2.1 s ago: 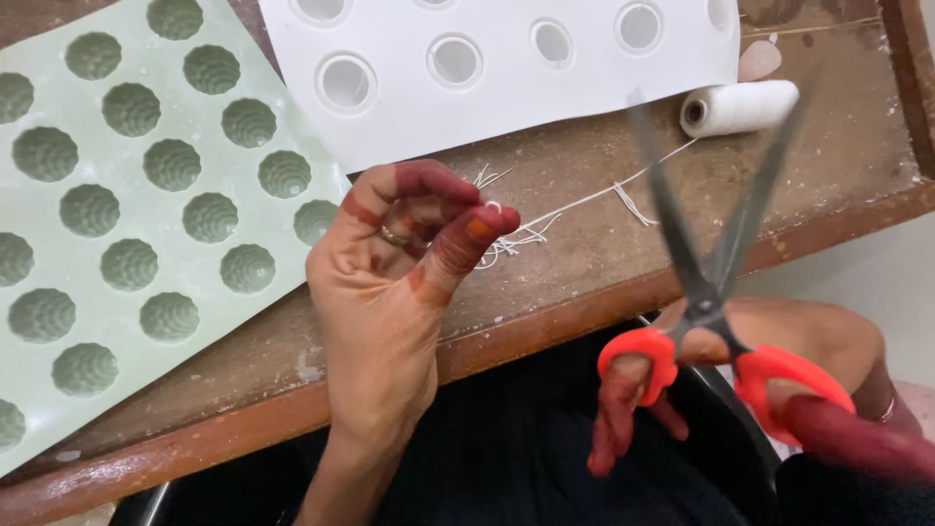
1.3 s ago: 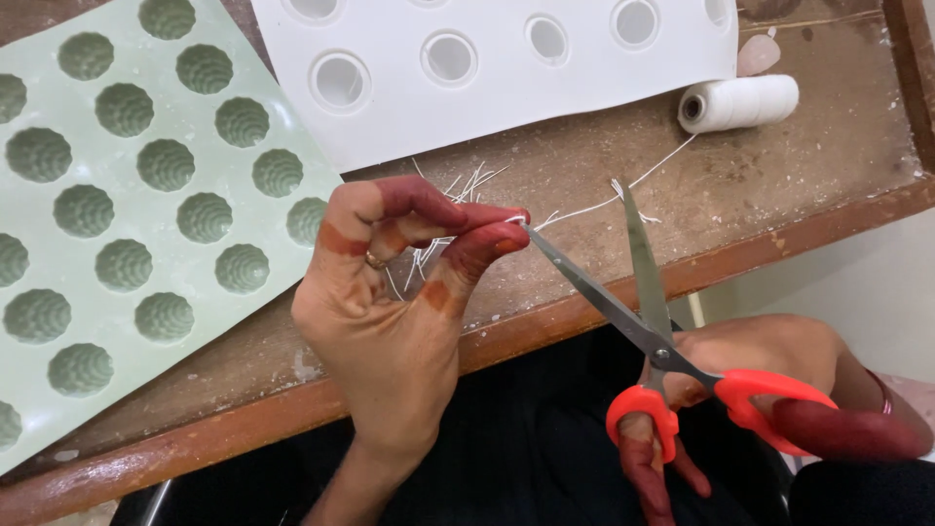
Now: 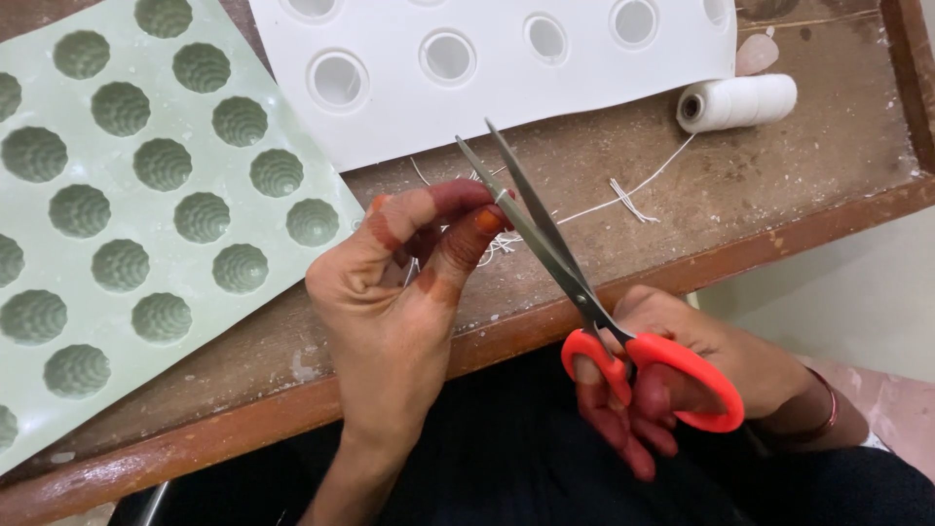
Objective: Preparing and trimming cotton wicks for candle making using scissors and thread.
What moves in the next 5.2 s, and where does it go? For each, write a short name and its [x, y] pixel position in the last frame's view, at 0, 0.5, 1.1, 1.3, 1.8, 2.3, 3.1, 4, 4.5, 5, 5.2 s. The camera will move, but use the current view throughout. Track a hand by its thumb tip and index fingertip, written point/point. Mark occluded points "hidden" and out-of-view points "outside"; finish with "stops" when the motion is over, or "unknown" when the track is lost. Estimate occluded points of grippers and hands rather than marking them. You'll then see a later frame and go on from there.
orange-handled scissors: [583, 300] [580, 307] [573, 303] [572, 299] [574, 291] [751, 160] [627, 154] [772, 152] [658, 170] [732, 106] [719, 135]
spool of white thread: [736, 104] [736, 104] [736, 104] [736, 104] [736, 104] [736, 104] [736, 104] [736, 104] [736, 104] [678, 135] [670, 136]
strand of white thread: [501, 196] [513, 201] [488, 200] [486, 197] [477, 187] [474, 212] [497, 220] [602, 207] [547, 241] [507, 210] [489, 208]
left hand: [496, 224]/[483, 193] [506, 227]/[492, 190] [476, 219]/[466, 181] [480, 218]/[469, 182] [474, 208]/[467, 177] [459, 207]/[454, 188] [459, 215]/[453, 191] [493, 224]/[487, 189] [525, 260]/[516, 237] [466, 245]/[449, 228] [443, 242]/[429, 215]
right hand: [667, 390]/[631, 417] [632, 409]/[618, 426] [617, 396]/[629, 415] [644, 400]/[630, 414] [671, 389]/[640, 423] [707, 302]/[688, 305] [566, 220]/[564, 179] [640, 205]/[647, 191] [556, 253]/[562, 231] [691, 145]/[704, 140] [700, 151]/[714, 146]

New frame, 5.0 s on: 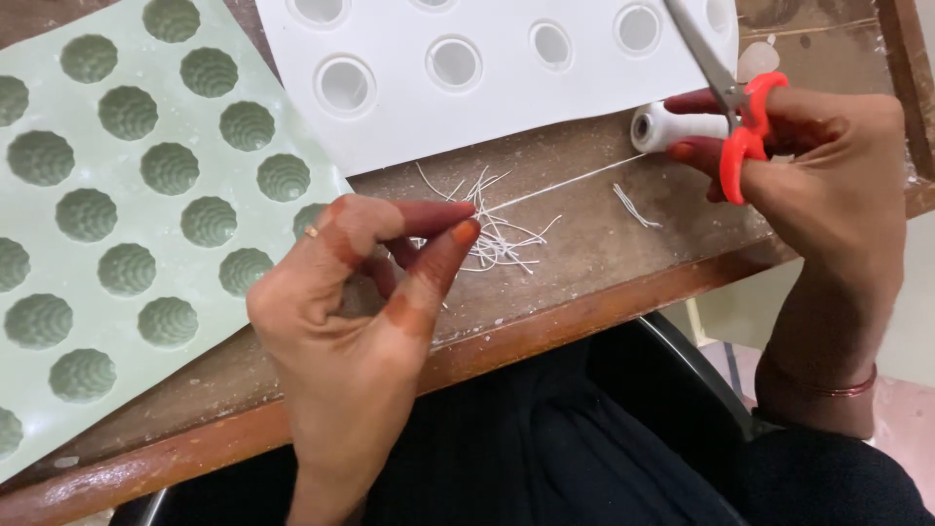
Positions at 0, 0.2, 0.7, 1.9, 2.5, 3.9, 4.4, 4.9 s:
orange-handled scissors: [735, 99] [721, 130] [839, 118] [583, 145] [579, 133] [774, 117] [584, 274] [569, 252]
spool of white thread: [681, 127] [672, 130] [772, 142] [721, 149] stops
strand of white thread: [508, 203] [489, 201] [433, 194] [480, 224] [494, 215] [465, 185] [471, 171] [492, 186]
left hand: [467, 236]/[450, 218] [444, 233]/[430, 205] [393, 218]/[371, 197] [474, 247]/[459, 217] [480, 238]/[462, 186] [463, 219]/[456, 186] [471, 203]/[460, 168] [487, 205]/[489, 158]
right hand: [693, 139]/[706, 134] [702, 145]/[716, 140] [772, 181]/[785, 153] [499, 237]/[505, 193] [508, 229]/[512, 194] [736, 232]/[644, 272] [657, 380]/[616, 377] [639, 354]/[619, 377]

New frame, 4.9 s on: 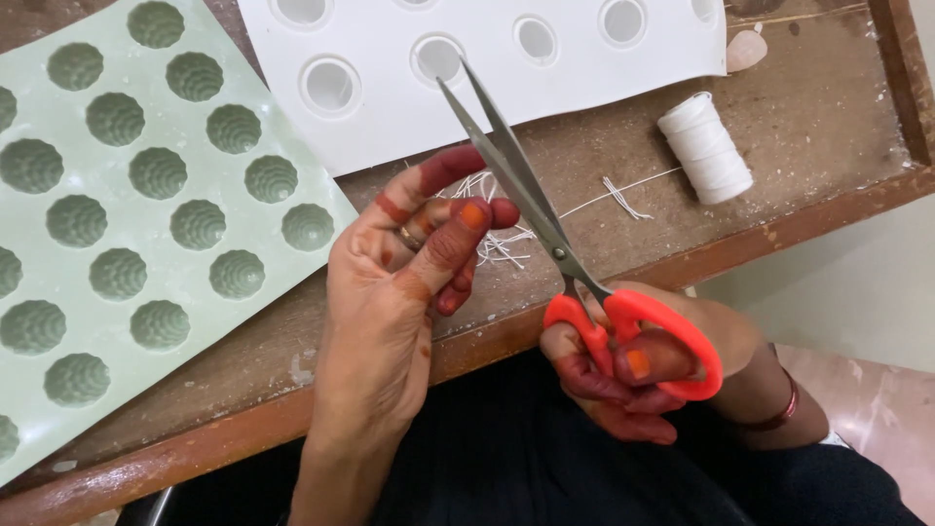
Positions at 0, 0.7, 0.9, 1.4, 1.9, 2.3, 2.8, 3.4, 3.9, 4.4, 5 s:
orange-handled scissors: [561, 254] [552, 271] [542, 261] [590, 239] [666, 325] [634, 326] [608, 309] [579, 302] [573, 316] [640, 182] [573, 159]
strand of white thread: [482, 190] [499, 216] [479, 207] [511, 205] [490, 186] [490, 189] [507, 198] [500, 197] [506, 203] [468, 192] [489, 227]
left hand: [477, 209]/[479, 162] [495, 243]/[498, 215] [481, 231]/[481, 203] [502, 227]/[479, 178] [480, 213]/[476, 183] [479, 217]/[476, 186] [501, 234]/[496, 197] [500, 226]/[486, 192] [502, 224]/[497, 197] [471, 213]/[465, 187] [456, 214]/[457, 188]
right hand: [630, 355]/[612, 378] [620, 374]/[605, 397] [624, 355]/[571, 365] [641, 336]/[582, 341] [665, 365]/[613, 430] [632, 354]/[603, 427] [680, 364]/[580, 407] [627, 399]/[597, 396] [585, 429]/[609, 406] [579, 261]/[585, 223] [515, 250]/[518, 222]

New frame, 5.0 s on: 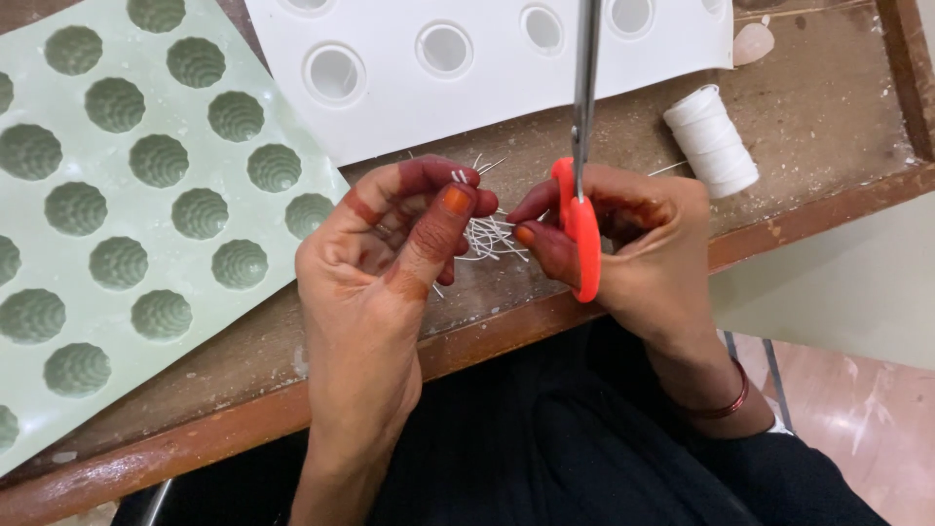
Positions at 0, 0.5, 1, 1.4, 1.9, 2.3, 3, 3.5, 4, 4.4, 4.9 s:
orange-handled scissors: [580, 146] [776, 87] [676, 135] [650, 131] [667, 122] [661, 111] [654, 107] [642, 105] [579, 130] [682, 100] [686, 304]
strand of white thread: [494, 215] [594, 161] [558, 233] [552, 211] [528, 212] [536, 218] [540, 230] [531, 228] [511, 229] [500, 204] [488, 184]
left hand: [461, 200]/[462, 174] [427, 223]/[440, 178] [550, 250]/[549, 199] [525, 230]/[528, 213] [488, 221]/[475, 188] [506, 232]/[497, 187] [529, 258]/[512, 217] [518, 271]/[511, 232] [501, 225]/[499, 206] [492, 208]/[485, 187] [483, 200]/[464, 165]
right hand: [519, 239]/[523, 210] [654, 159]/[657, 154] [582, 233]/[595, 219] [563, 242]/[574, 213] [569, 227]/[580, 211] [564, 224]/[577, 218] [559, 227]/[576, 209] [555, 222]/[564, 199] [523, 241]/[528, 220] [648, 220]/[599, 213] [666, 375]/[617, 439]

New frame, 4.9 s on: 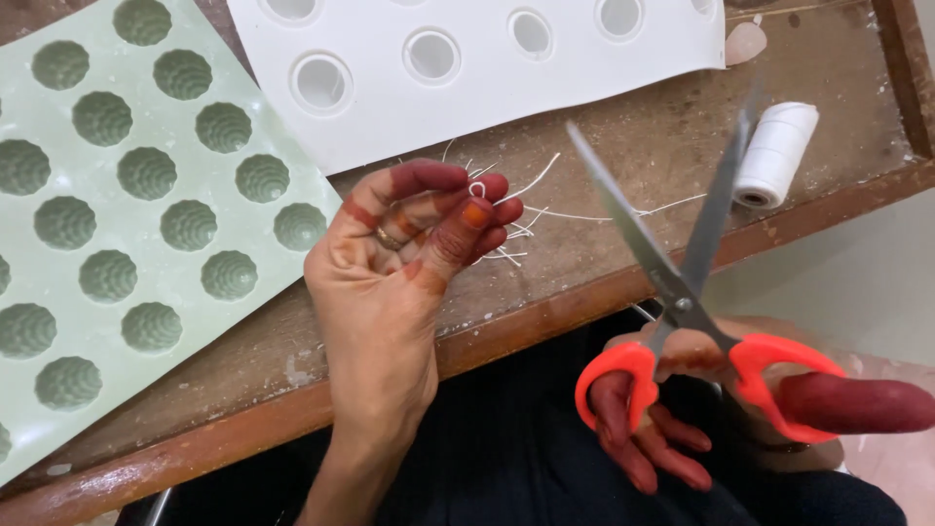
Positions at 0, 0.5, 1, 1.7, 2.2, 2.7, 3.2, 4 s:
orange-handled scissors: [682, 305] [628, 337] [601, 309] [565, 296] [581, 319] [549, 318] [674, 155] [715, 99]
strand of white thread: [478, 190] [494, 198] [514, 201] [493, 190] [512, 206] [477, 198] [438, 181] [562, 192]
left hand: [472, 206]/[454, 171] [489, 212]/[443, 155] [508, 227]/[478, 166] [481, 212]/[472, 182] [499, 218]/[490, 189] [474, 220]/[472, 186] [441, 199]/[440, 179] [410, 215]/[405, 173]
right hand: [663, 377]/[615, 442] [639, 410]/[614, 459] [723, 372]/[567, 410] [602, 364]/[589, 394] [564, 397]/[546, 407] [583, 409]/[615, 409] [593, 236]/[604, 193] [596, 178]/[611, 156]

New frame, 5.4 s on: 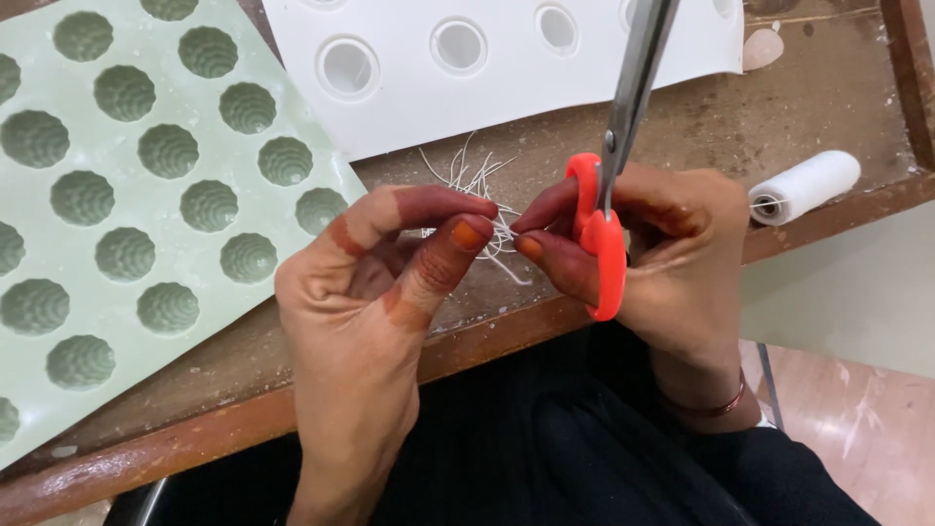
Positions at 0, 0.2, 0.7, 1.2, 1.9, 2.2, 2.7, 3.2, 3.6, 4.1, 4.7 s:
orange-handled scissors: [615, 142] [595, 132] [626, 122] [683, 348] [627, 345] [605, 327] [572, 311] [589, 296] [698, 173] [714, 133] [736, 131]
strand of white thread: [505, 231] [506, 234] [504, 210] [486, 201] [502, 202] [504, 195] [496, 186] [493, 202] [479, 194] [531, 209] [561, 211]
left hand: [476, 235]/[468, 206] [481, 236]/[476, 207] [475, 214]/[470, 196] [485, 215]/[462, 190] [492, 218]/[436, 162] [499, 216]/[448, 179] [488, 223]/[473, 183] [488, 221]/[480, 181] [476, 219]/[467, 183] [484, 214]/[471, 181] [478, 205]/[469, 176]
right hand: [524, 246]/[533, 215] [524, 250]/[531, 220] [564, 282]/[551, 234] [646, 412]/[594, 470] [758, 442]/[600, 468] [615, 400]/[577, 441] [614, 406]/[573, 422] [613, 406]/[619, 411] [588, 256]/[593, 236] [583, 210]/[591, 191] [600, 223]/[609, 204]

